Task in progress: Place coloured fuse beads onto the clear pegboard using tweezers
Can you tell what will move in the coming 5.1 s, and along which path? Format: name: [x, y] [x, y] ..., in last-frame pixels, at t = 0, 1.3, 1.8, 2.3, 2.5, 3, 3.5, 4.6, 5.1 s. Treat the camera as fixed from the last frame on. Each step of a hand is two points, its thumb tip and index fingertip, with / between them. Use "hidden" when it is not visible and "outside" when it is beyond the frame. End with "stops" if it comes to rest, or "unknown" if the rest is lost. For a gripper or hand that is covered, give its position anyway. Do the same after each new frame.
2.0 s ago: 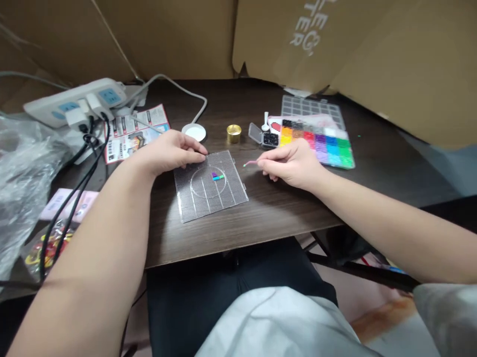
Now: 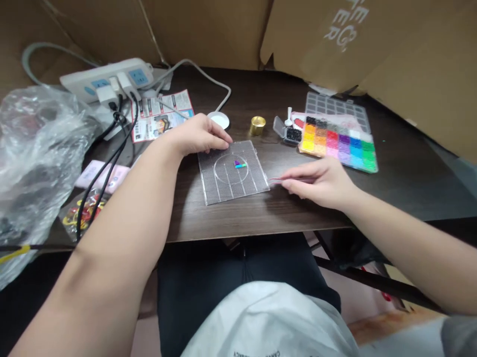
pink tweezers: [283, 179] [256, 164] [257, 164] [255, 165] [256, 158] [388, 166] [390, 169] [254, 164] [248, 142]
right hand: [278, 188]/[276, 184] [254, 167]/[251, 172] [257, 166]/[250, 172] [256, 165]/[252, 170] [257, 162]/[252, 166] [394, 165]/[391, 173] [386, 170]/[385, 175] [242, 170]/[243, 172] [247, 142]/[252, 149]

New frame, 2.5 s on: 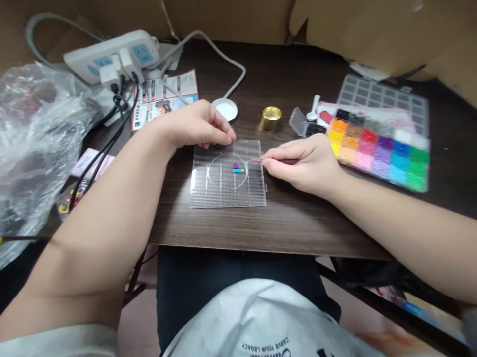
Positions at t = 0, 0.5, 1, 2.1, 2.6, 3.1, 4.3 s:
pink tweezers: [262, 160] [448, 189] [450, 194] [257, 167] [250, 141] [249, 153] [261, 168]
right hand: [261, 165]/[256, 169] [459, 190]/[450, 199] [442, 193]/[438, 199] [242, 173]/[243, 175] [247, 142]/[257, 149] [244, 155]/[246, 161] [248, 173]/[240, 168]

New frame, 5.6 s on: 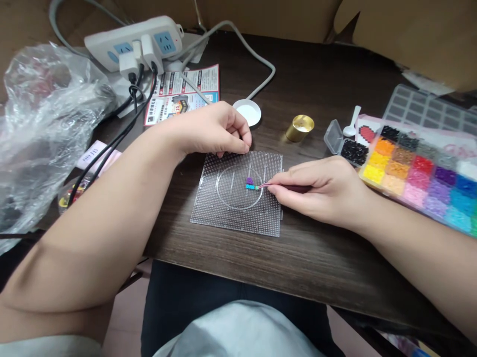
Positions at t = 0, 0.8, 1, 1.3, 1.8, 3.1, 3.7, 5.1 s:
pink tweezers: [280, 186] [277, 187] [278, 187] [278, 188] [277, 187] outside [277, 185] [279, 186]
right hand: [270, 189]/[261, 195] [272, 189]/[265, 198] [272, 188]/[266, 197] [272, 188]/[264, 196] [270, 190]/[264, 197] outside [269, 189]/[262, 186] [272, 190]/[262, 195]

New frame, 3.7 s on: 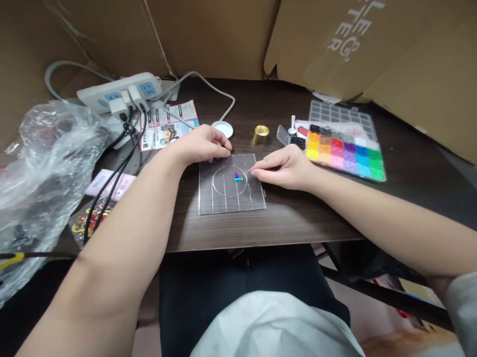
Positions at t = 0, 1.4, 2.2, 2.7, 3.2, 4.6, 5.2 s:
pink tweezers: [255, 172] [256, 172] [394, 170] [391, 175] [452, 174] [258, 168] [256, 166]
right hand: [251, 175]/[246, 176] [253, 176]/[247, 182] [382, 168]/[383, 173] [385, 171]/[388, 180] [411, 166]/[417, 203] [247, 177]/[249, 176] [248, 180]/[253, 176]

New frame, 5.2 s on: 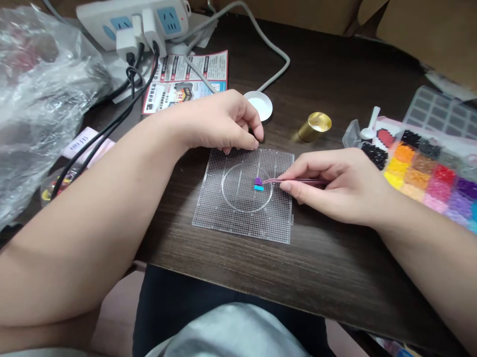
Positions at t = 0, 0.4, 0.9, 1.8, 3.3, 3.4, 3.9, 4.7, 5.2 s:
pink tweezers: [292, 180] [291, 182] [291, 183] outside [297, 181] [292, 173] [292, 182] [288, 182] [288, 182]
left hand: [253, 155]/[257, 145] [252, 150]/[256, 146] [254, 156]/[257, 146] [252, 152]/[256, 143] [257, 153]/[256, 142] [258, 151]/[256, 143] [252, 147]/[255, 145] stops
right hand: [272, 198]/[282, 195] [271, 197]/[279, 195] [273, 196]/[280, 197] [471, 184]/outside [274, 197]/[282, 186] [271, 186]/[279, 179] [276, 187]/[272, 188] [275, 186]/[267, 185] [274, 187]/[266, 186]

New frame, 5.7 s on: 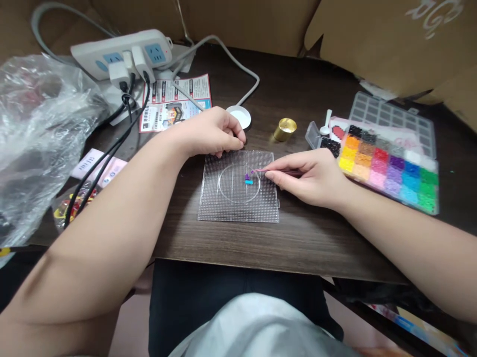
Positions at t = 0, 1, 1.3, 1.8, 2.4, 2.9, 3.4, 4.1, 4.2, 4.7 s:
pink tweezers: [274, 171] [434, 163] [449, 153] [272, 174] [272, 175] [276, 172] [448, 147] [448, 152] [447, 146] [266, 177]
right hand: [265, 174]/[259, 176] [412, 175]/[424, 170] [426, 163]/[432, 155] [262, 179]/[254, 178] [263, 179]/[253, 180] [269, 175]/[259, 177] [442, 159]/[448, 147] [434, 165]/[448, 153] [418, 162]/[432, 149] [258, 179]/[248, 180]

